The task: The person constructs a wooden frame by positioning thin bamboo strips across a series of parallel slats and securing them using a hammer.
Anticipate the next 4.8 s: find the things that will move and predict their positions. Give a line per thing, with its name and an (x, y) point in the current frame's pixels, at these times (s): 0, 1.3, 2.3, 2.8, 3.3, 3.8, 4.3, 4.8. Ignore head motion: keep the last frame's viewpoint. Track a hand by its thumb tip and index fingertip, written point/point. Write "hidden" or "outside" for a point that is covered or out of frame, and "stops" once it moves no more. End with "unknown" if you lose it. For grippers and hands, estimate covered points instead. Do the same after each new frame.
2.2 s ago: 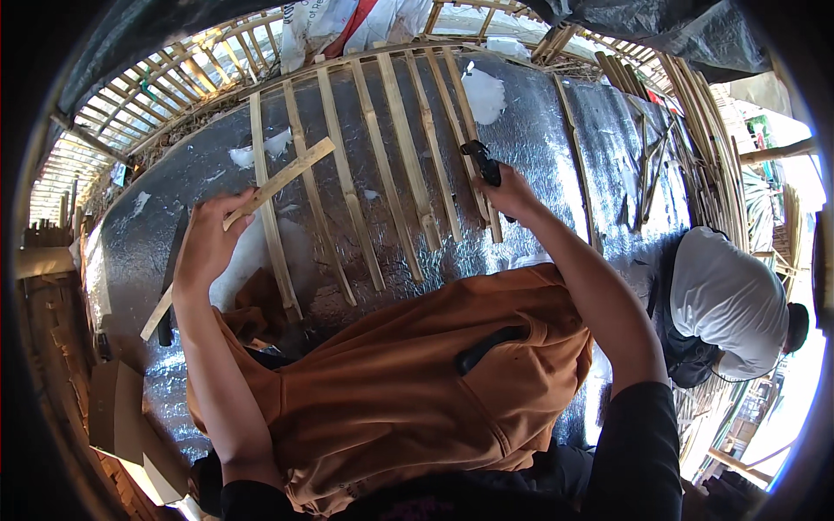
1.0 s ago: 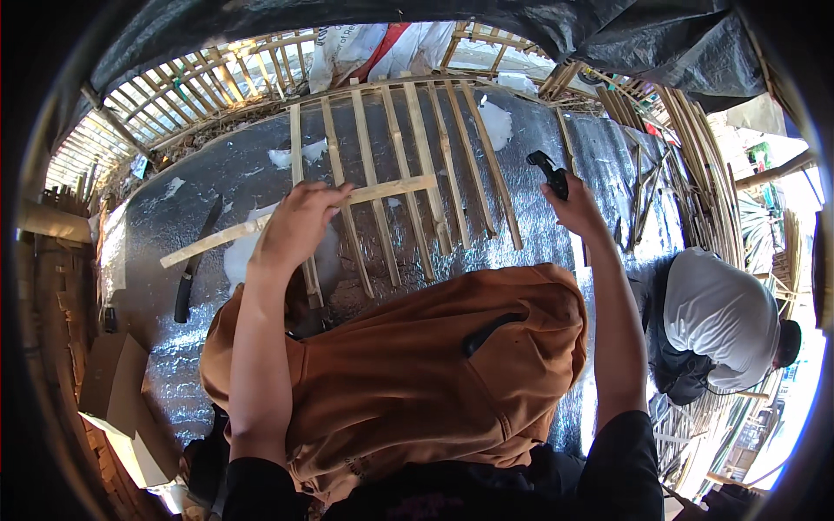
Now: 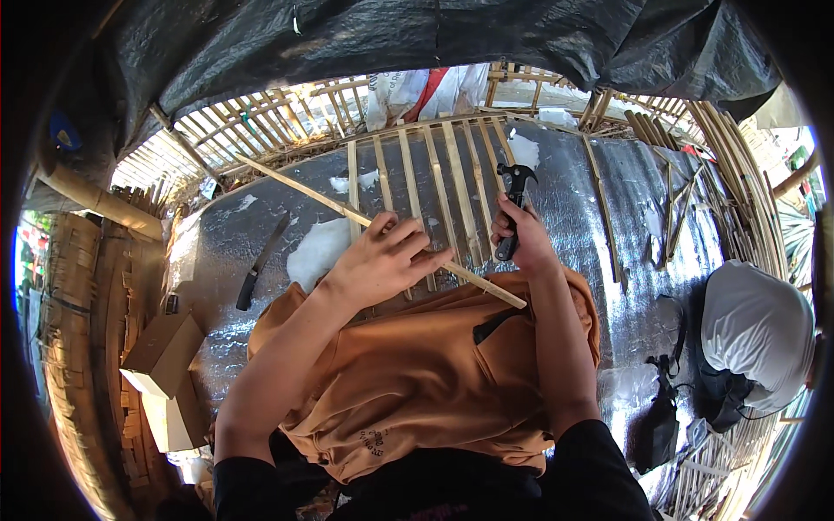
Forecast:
thin bamboo strip with nails: (384, 232) (333, 242) (321, 192) (341, 216) (341, 247) (342, 256) (326, 264) (329, 265)
black claw hammer: (512, 208) (455, 249) (465, 236) (470, 239) (475, 233) (479, 231) (465, 219) (454, 231)
left hand: (416, 264)/(450, 251) (357, 248)/(376, 230) (385, 243)/(388, 224) (376, 243)/(368, 218) (389, 254)/(377, 246) (393, 249)/(375, 250) (373, 233)/(358, 246) (375, 229)/(359, 252)
right hand: (503, 194)/(503, 203) (435, 272)/(433, 262) (456, 237)/(442, 245) (453, 242)/(443, 254) (459, 236)/(461, 242) (468, 218)/(464, 232) (454, 233)/(457, 220) (447, 245)/(453, 218)

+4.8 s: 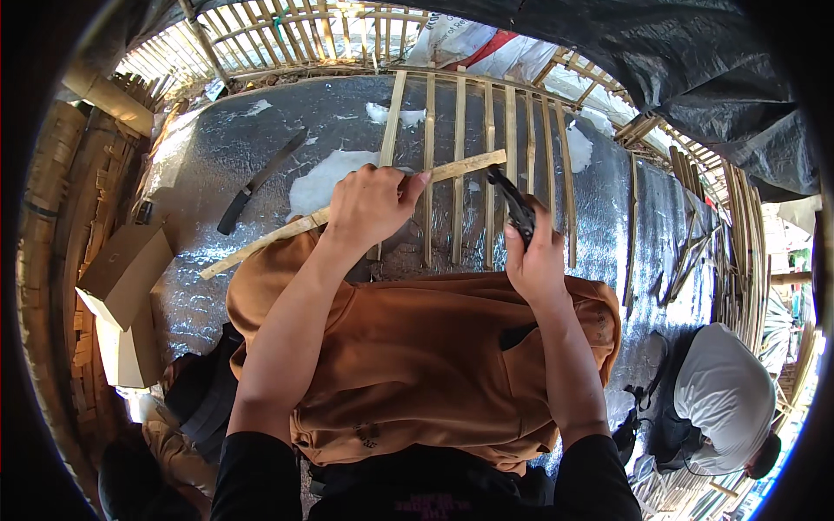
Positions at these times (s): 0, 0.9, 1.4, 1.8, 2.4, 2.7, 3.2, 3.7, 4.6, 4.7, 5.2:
thin bamboo strip with nails: (352, 204) (360, 201) (361, 202) (371, 194) (369, 189) (372, 193) (377, 201) (370, 199) stops
black claw hammer: (520, 211) (538, 229) (514, 213) (536, 231) (563, 265) (576, 222) (564, 215) (549, 206) (542, 211) (542, 211) (536, 215)
left hand: (424, 177)/(392, 198) (428, 172)/(393, 197) (429, 175)/(394, 199) (428, 174)/(394, 196) (423, 170)/(394, 188) (432, 184)/(407, 191) (458, 210)/(434, 200) (458, 210)/(431, 202) stops
right hand: (507, 223)/(523, 196) (502, 233)/(524, 205) (500, 226)/(520, 200) (500, 225)/(520, 200) (526, 251)/(538, 224) (558, 223)/(563, 202) (549, 194)/(559, 199) (536, 193)/(541, 196) (534, 197)/(534, 197) stops

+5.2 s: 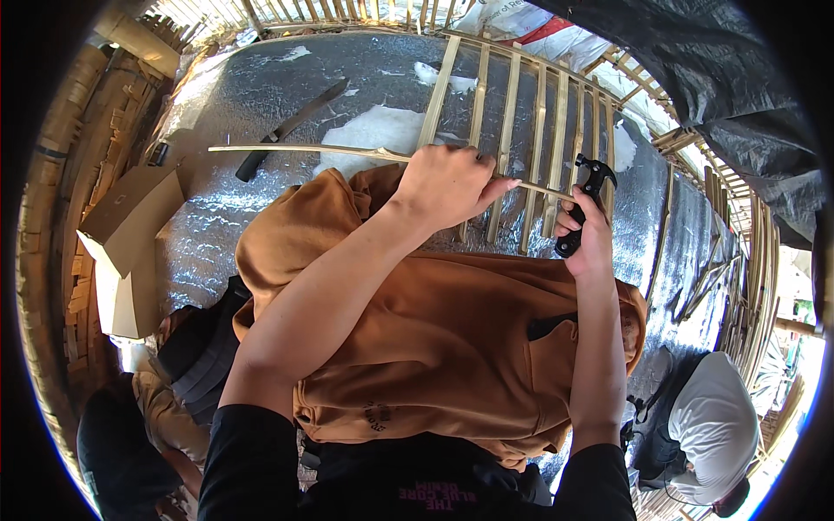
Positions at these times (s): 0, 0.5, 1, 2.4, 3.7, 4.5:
thin bamboo strip with nails: (407, 158) (415, 148) (428, 129) (507, 187) (522, 189) (525, 187)
black claw hammer: (581, 206) (577, 203) (583, 203) (681, 255) (679, 266) (678, 263)
left hand: (507, 185)/(473, 174) (476, 131)/(481, 118) (453, 124)/(452, 114) (558, 216)/(545, 204) (576, 217)/(569, 206) (580, 218)/(570, 206)
right hand: (577, 190)/(576, 189) (568, 195)/(573, 188) (574, 194)/(576, 189) (688, 238)/(681, 246) (697, 248)/(688, 248) (697, 247)/(688, 247)

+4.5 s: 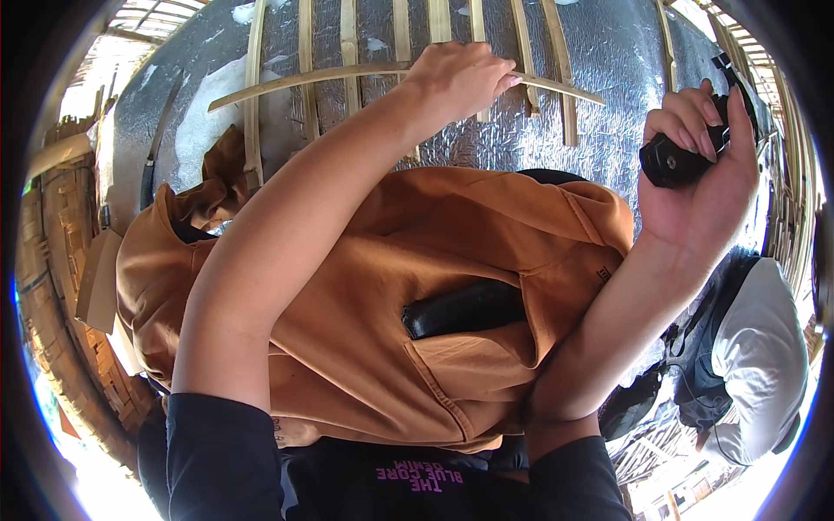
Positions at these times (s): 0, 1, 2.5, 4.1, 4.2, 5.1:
thin bamboo strip with nails: (414, 66) (418, 72) (422, 77) (427, 90) stops
black claw hammer: (704, 133) (695, 130) (692, 123) (659, 166) (642, 142) (645, 138)
left hand: (515, 81)/(503, 69) (513, 82)/(502, 71) (514, 88)/(503, 76) (504, 98)/(509, 79) stops
right hand: (734, 99)/(716, 98) (729, 93)/(712, 95) (723, 85)/(696, 79) (653, 152)/(656, 150) (632, 141)/(638, 128) (634, 137)/(637, 131)

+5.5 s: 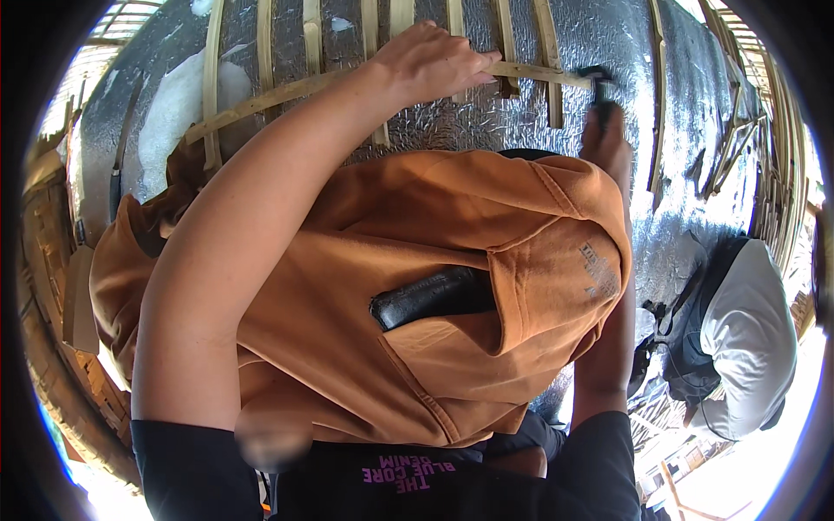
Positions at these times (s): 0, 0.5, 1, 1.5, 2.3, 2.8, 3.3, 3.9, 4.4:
black claw hammer: (601, 111) (632, 111) (626, 117) (590, 112) (600, 102) (565, 103) (565, 99) (584, 106) (576, 109)
left hand: (490, 80)/(495, 61) (485, 81)/(489, 64) (487, 82)/(491, 61) (484, 82)/(487, 61) (492, 71)/(460, 79) (492, 73)/(478, 67) (485, 73)/(491, 54) (498, 75)/(506, 51) (515, 116)/(495, 106)
right hand: (591, 114)/(601, 115) (612, 114)/(623, 106) (612, 118)/(621, 114) (572, 120)/(590, 119) (585, 103)/(596, 90) (538, 109)/(557, 94) (558, 104)/(564, 85) (575, 109)/(585, 104) (569, 108)/(575, 105)

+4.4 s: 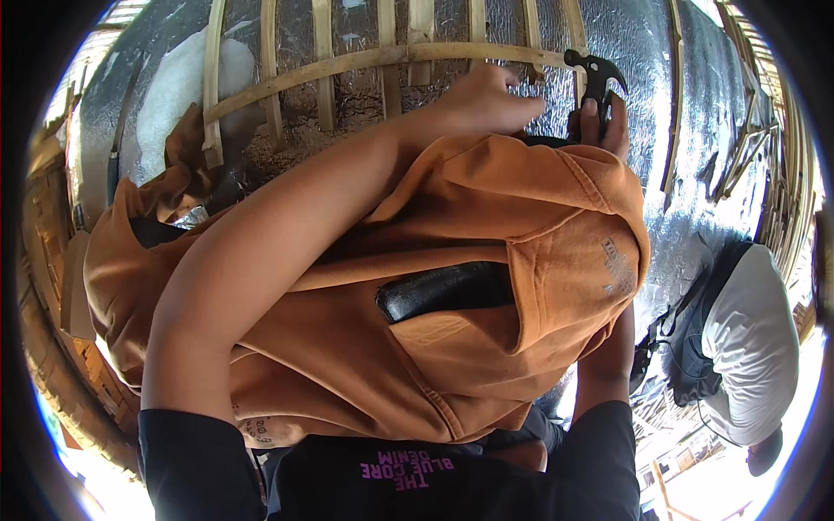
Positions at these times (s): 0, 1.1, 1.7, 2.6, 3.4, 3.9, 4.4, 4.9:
thin bamboo strip with nails: (414, 52) (404, 52) (384, 54) (378, 53) (377, 47) (382, 32) stops
black claw hammer: (594, 102) (577, 91) (586, 89) (347, 4) (263, 55) (264, 42) stops
left hand: (532, 105)/(511, 93) (526, 79)/(512, 74) (526, 102)/(513, 86) (201, 132)/(217, 141) (235, 122)/(239, 135) (251, 120)/(261, 113) stops
right hand: (587, 100)/(592, 98) (566, 91)/(576, 79) (574, 90)/(584, 72) (318, 48)/outside (265, 81)/(261, 58) (264, 74)/(263, 45) (263, 76)/(268, 47) (268, 73)/(271, 45)

